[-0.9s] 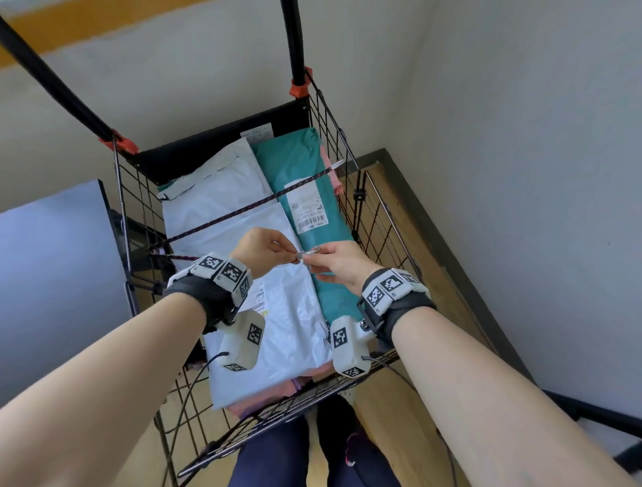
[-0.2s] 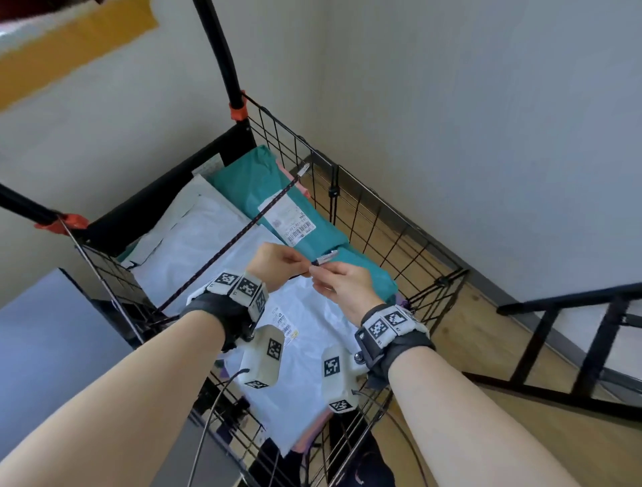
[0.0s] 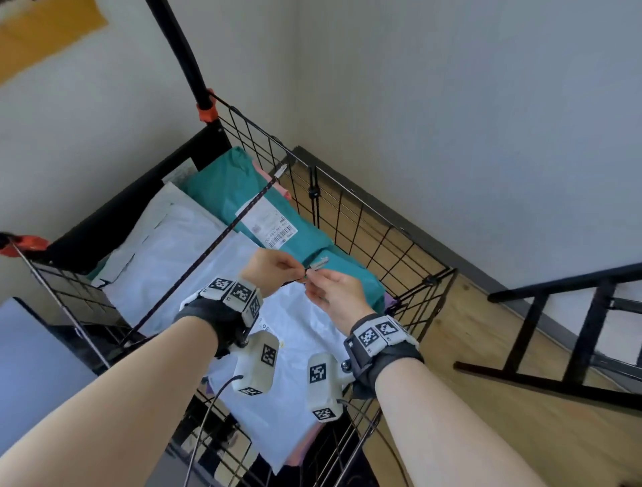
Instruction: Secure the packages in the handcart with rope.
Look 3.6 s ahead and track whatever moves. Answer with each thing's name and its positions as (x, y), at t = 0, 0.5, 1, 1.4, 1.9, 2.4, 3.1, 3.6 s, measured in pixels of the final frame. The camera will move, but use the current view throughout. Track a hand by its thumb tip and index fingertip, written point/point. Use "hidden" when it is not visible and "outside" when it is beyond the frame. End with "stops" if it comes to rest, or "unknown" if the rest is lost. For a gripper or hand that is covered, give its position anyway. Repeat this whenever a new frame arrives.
dark red-flecked bungee cord with hooks: (307, 269) (317, 264) (337, 254) (345, 255) (336, 259) (327, 261) (266, 323) (266, 323)
left hand: (302, 271)/(301, 272) (331, 255)/(329, 263) (354, 248)/(352, 254) (367, 251)/(366, 256) (359, 253)/(360, 257) (315, 264)/(315, 270) (227, 328)/(241, 322) (194, 455)/(212, 432)
right hand: (307, 275)/(307, 276) (346, 255)/(341, 256) (368, 250)/(365, 248) (380, 251)/(377, 248) (373, 253)/(369, 251) (370, 258)/(366, 259) (327, 300)/(324, 304) (335, 359)/(335, 366)

